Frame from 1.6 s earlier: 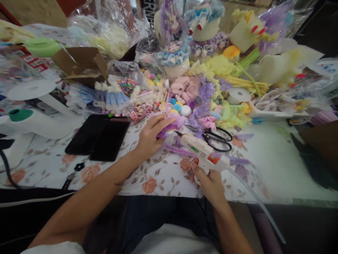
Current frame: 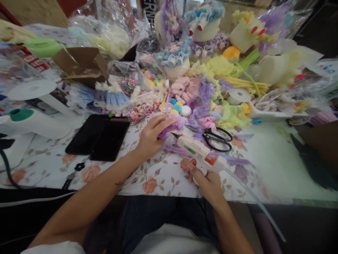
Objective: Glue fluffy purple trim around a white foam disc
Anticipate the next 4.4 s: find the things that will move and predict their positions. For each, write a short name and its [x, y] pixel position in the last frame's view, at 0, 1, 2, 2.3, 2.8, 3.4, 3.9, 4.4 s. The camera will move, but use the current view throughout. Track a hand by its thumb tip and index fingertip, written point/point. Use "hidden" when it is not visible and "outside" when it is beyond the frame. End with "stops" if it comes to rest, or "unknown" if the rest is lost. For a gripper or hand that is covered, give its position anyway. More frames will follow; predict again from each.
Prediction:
right hand: [190, 166]/[192, 181] [193, 166]/[193, 179] [191, 167]/[191, 179] [190, 167]/[191, 181] [190, 166]/[187, 173] [190, 166]/[190, 180] stops

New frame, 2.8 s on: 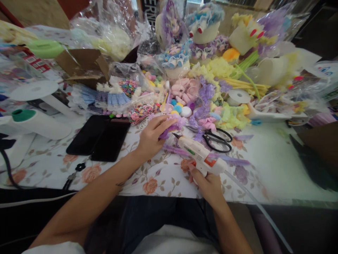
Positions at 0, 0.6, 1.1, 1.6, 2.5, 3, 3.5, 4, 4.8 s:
white hot glue gun: [202, 155] [201, 155] [202, 155] [201, 155] [203, 154] [203, 154] [257, 164] [299, 144] [303, 148]
white foam disc with purple frills: [172, 128] [172, 128] [172, 128] [172, 128] [172, 128] [172, 127] [159, 118] [162, 121] [169, 123]
fluffy purple trim strip: [181, 152] [181, 152] [181, 152] [181, 152] [181, 152] [181, 152] [183, 149] [191, 152] [182, 151]
right hand: [190, 166]/[187, 173] [190, 167]/[191, 181] [190, 167]/[191, 181] [190, 167]/[191, 182] [191, 166]/[192, 181] [191, 166]/[190, 171] [231, 167]/[223, 164] [286, 147]/[284, 150] [171, 146]/[171, 146]

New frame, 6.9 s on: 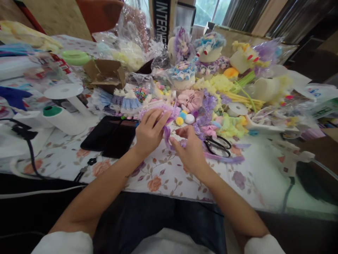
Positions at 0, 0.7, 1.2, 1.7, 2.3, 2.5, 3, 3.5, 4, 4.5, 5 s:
white foam disc with purple frills: [160, 115] [162, 118] [175, 131] [173, 142] [173, 143] [173, 143] [174, 143] stops
fluffy purple trim strip: [183, 143] [178, 135] [184, 135] [187, 147] [186, 149] [187, 149] [186, 149] [187, 149] [187, 150] [188, 150] [190, 138]
left hand: [161, 125]/[170, 112] [162, 125]/[172, 115] [170, 135]/[179, 125] [176, 150]/[182, 134] [176, 152]/[184, 135] [176, 151]/[184, 135] [177, 152]/[184, 135] [178, 152]/[184, 134] [177, 152]/[183, 133] [179, 152]/[185, 133] [179, 149]/[182, 131]
right hand: [172, 138]/[179, 135] [178, 137]/[174, 136] [187, 136]/[187, 140] [182, 136]/[182, 138] [182, 138]/[182, 141] [181, 138]/[182, 142] [182, 140]/[183, 143] [183, 140]/[183, 143] [184, 141]/[183, 144] [186, 141]/[184, 144] [188, 141]/[187, 142]

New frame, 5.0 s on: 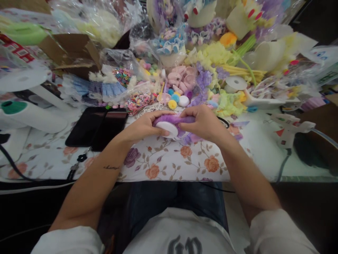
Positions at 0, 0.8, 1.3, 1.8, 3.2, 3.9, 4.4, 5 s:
white foam disc with purple frills: [168, 127] [169, 128] [169, 129] [169, 129] [173, 126] [174, 123] stops
fluffy purple trim strip: [184, 121] [185, 124] [184, 125] [185, 129] [189, 136] stops
left hand: [172, 135]/[175, 115] [173, 135]/[177, 116] [173, 135]/[177, 117] [172, 136]/[176, 118] [179, 135]/[178, 115] [180, 132]/[177, 113] stops
right hand: [182, 125]/[181, 126] [177, 122]/[178, 121] [177, 121]/[179, 124] [179, 123]/[180, 127] [182, 123]/[187, 124] [184, 121]/[187, 124] [184, 121]/[187, 124] [187, 120]/[183, 121]

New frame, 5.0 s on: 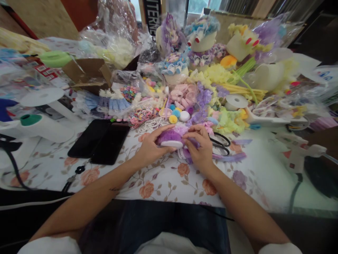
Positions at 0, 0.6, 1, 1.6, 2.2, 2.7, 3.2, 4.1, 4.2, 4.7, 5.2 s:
white foam disc with purple frills: [172, 139] [172, 139] [174, 141] [174, 143] [171, 139] [171, 135] [174, 138] [180, 149] [180, 149] [180, 150] [181, 145]
fluffy purple trim strip: [188, 153] [188, 153] [189, 154] [189, 155] [188, 152] [188, 150] [184, 155] [216, 156] [217, 156] [218, 156] [221, 157]
left hand: [179, 149]/[174, 127] [177, 148]/[172, 124] [179, 151]/[175, 125] [178, 152]/[176, 126] [178, 149]/[173, 123] [177, 144]/[167, 119] [179, 144]/[170, 121] [173, 141]/[175, 143] [173, 141]/[175, 143] [176, 142]/[177, 141] [180, 157]/[184, 137]
right hand: [185, 138]/[182, 139] [185, 138]/[181, 139] [184, 139]/[182, 140] [183, 138]/[183, 143] [183, 138]/[180, 140] [180, 141]/[178, 134] [175, 144]/[181, 131] [181, 156]/[183, 143] [181, 156]/[184, 143] [181, 157]/[184, 143] [182, 154]/[185, 140]

